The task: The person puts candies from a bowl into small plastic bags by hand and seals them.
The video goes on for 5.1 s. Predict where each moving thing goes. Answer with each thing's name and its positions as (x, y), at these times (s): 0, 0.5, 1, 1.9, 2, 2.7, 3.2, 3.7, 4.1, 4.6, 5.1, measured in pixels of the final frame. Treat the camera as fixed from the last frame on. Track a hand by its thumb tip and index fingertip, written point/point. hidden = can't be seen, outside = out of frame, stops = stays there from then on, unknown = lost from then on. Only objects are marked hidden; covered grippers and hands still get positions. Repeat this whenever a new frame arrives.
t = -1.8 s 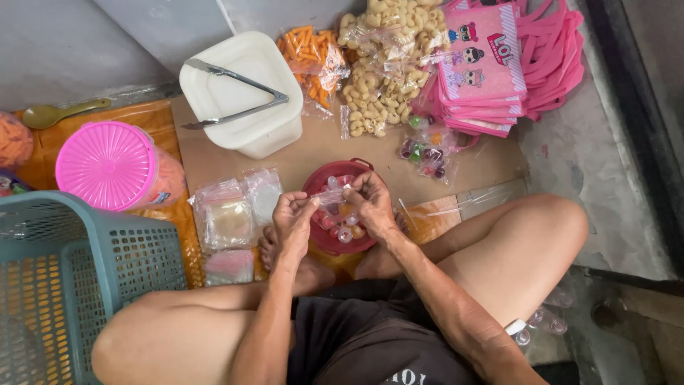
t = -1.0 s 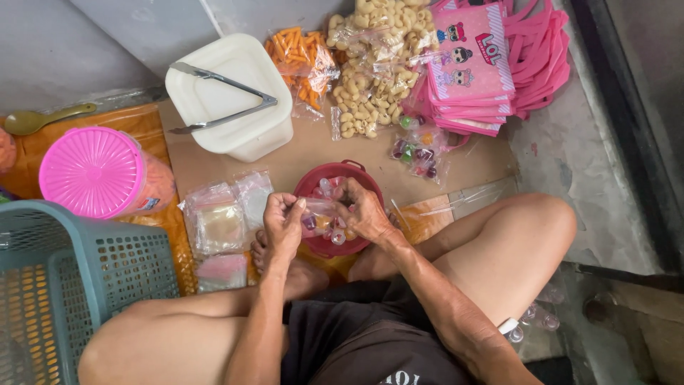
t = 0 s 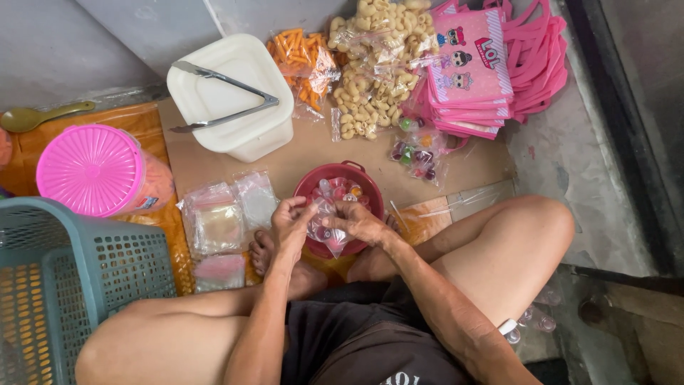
clear zip bag with purple and orange candies: (325, 221) (337, 203) (419, 143) stops
clear zip bag for green and orange candies: hidden hidden (262, 201) (340, 218) (338, 221) (297, 206) (291, 210) (287, 213) (299, 211) (288, 208) (290, 208)
left hand: (318, 204)/(305, 197) (305, 201)/(294, 198) (283, 243)/(279, 232) (326, 215)/(327, 225) (314, 216)/(320, 222) (317, 205)/(315, 205) (300, 202)/(295, 206) (295, 202)/(289, 210) (311, 205)/(305, 210) (309, 204)/(301, 207) (309, 200)/(300, 202)
right hand: (320, 222)/(324, 221) (340, 199)/(342, 199) (390, 172)/(396, 180) (348, 185)/(345, 179) (343, 204)/(341, 195) (330, 201)/(335, 205) (336, 228)/(344, 227) (325, 237)/(341, 232) (321, 221)/(315, 206) (332, 216)/(334, 211) (345, 227)/(340, 217)

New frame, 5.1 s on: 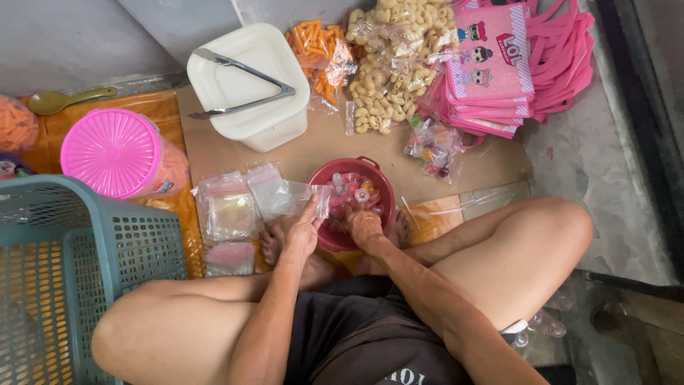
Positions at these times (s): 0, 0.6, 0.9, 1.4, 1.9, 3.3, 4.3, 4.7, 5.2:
green jelly candy: hidden hidden hidden hidden hidden hidden hidden (339, 210) (321, 206)
right hand: (353, 222)/(349, 212) (341, 210)/(341, 195) (328, 216)/(333, 201) (326, 213)/(323, 200) (331, 206)/(332, 201) (327, 204)/(328, 200) (326, 236)/(340, 221) (334, 224)/(332, 210) (331, 203)/(331, 200)

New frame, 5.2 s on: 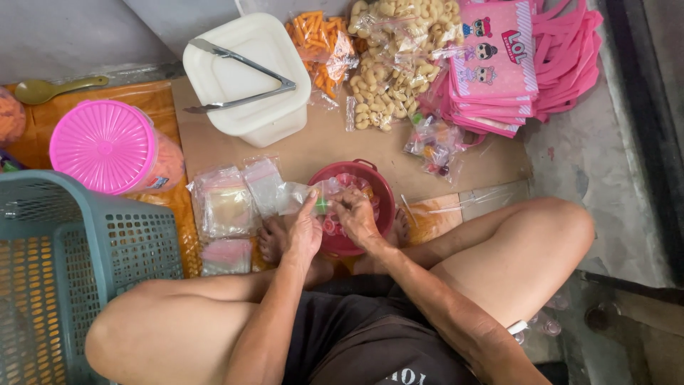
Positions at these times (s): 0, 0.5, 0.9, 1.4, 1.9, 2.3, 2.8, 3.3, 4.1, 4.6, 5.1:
clear zip bag for green and orange candies: (307, 199) (308, 197) (311, 195) (317, 194) (337, 204) (340, 203) (342, 204) (346, 209) (342, 209) stops
green jelly candy: (322, 205) (327, 207) (327, 204) (325, 198) (343, 206) (346, 205) (349, 206) (351, 211) stops
orange jelly candy: hidden (316, 189) (315, 188) (314, 189) (330, 209) (334, 208) (336, 211) hidden hidden hidden hidden
left hand: (322, 192)/(316, 190) (325, 191)/(324, 190) (322, 192)/(321, 192) (311, 189)/(311, 184) (324, 190)/(329, 190) (329, 191)/(335, 195) (332, 190)/(338, 195) (336, 193)/(341, 201) (341, 199)/(336, 190) (338, 198)/(322, 192) (338, 201)/(319, 188)
right hand: (332, 202)/(331, 199) (331, 204)/(327, 201) (333, 203)/(325, 201) (341, 194)/(336, 195) (353, 188)/(355, 175) (356, 186)/(360, 173) (350, 190)/(358, 173) (340, 198)/(350, 178) (343, 200)/(356, 184) stops

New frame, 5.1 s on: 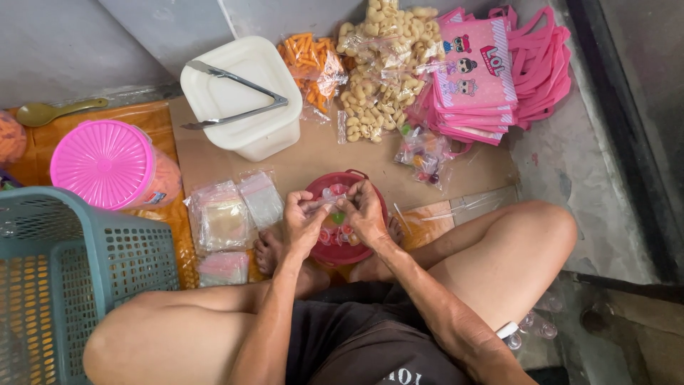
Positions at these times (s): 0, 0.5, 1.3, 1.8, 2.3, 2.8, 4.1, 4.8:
clear zip bag for green and orange candies: (331, 216) (331, 214) (334, 215) (336, 211) (366, 197) (419, 123) stops
green jelly candy: (338, 217) (340, 217) (340, 217) (343, 213) (373, 201) hidden hidden hidden
left hand: (330, 207)/(312, 196) (317, 205)/(302, 198) (320, 202)/(306, 199) (319, 200)/(308, 201) (306, 202)/(299, 201) (272, 226)/(273, 219) (287, 228)/(279, 218) (261, 209)/(257, 206)
right hand: (338, 201)/(347, 193) (344, 198)/(354, 192) (342, 201)/(358, 191) (358, 187)/(355, 187) (362, 184)/(363, 189) (388, 173)/(382, 178) (372, 180)/(369, 184) (364, 181)/(364, 182)

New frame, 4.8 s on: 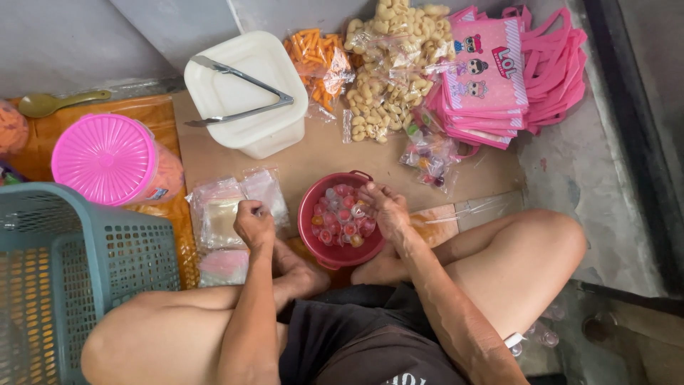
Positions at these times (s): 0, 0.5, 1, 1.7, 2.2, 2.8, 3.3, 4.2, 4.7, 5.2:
clear zip bag for red candies: (264, 198) (323, 212) (303, 217) (311, 217) (308, 210) (304, 206) (319, 203) (292, 202) (303, 203) (303, 202)
red jelly candy: hidden hidden hidden (331, 218) (324, 214) (322, 208) (318, 215) (294, 202) (297, 200) (301, 198)
left hand: (263, 208)/(259, 204) (307, 199)/(295, 190) (322, 208)/(314, 205) (328, 206)/(319, 209) (319, 204)/(313, 206) (334, 208)/(325, 211) (318, 197)/(319, 195) (306, 198)/(296, 195) (320, 204)/(313, 198) (316, 200)/(306, 190)
right hand: (368, 184)/(367, 184) (342, 210)/(342, 198) (348, 226)/(345, 220) (337, 218)/(340, 217) (335, 211)/(337, 209) (331, 211)/(333, 204) (344, 206)/(342, 201) (333, 210)/(335, 198) (327, 207)/(328, 197) (327, 206)/(330, 192)

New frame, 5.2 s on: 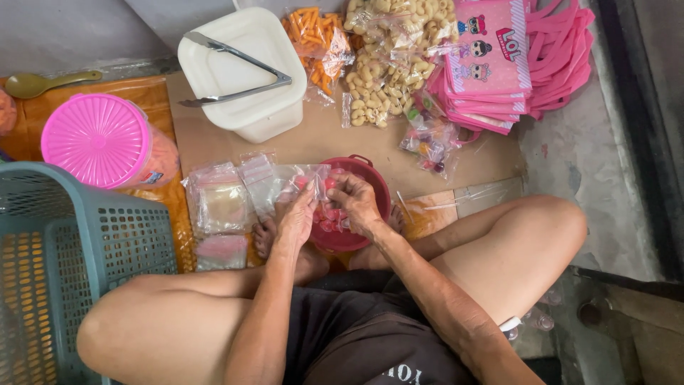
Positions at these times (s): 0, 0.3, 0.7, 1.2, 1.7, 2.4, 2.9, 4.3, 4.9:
red jelly candy: (300, 182) (304, 183) (303, 187) (305, 180) (299, 184) (292, 188) (292, 187) (290, 184) (284, 191)
red jelly candy: (330, 184) (324, 188) (320, 192) (317, 191) (313, 189) hidden hidden hidden hidden
orange jelly candy: hidden hidden hidden hidden hidden hidden (339, 183) (314, 186) (310, 183)
left hand: (316, 183)/(306, 173) (321, 187)/(304, 172) (326, 193)/(314, 187) (333, 185)/(328, 180) (308, 176)/(304, 176) (318, 187)/(296, 185) (323, 187)/(302, 188) (318, 183)/(298, 181) (315, 190)/(295, 183)
right hand: (328, 190)/(330, 176) (331, 192)/(327, 180) (326, 195)/(324, 185) (329, 190)/(326, 183) (343, 174)/(334, 172) (339, 216)/(355, 212) (331, 190)/(341, 179) (348, 227)/(350, 224) (340, 217)/(339, 213)

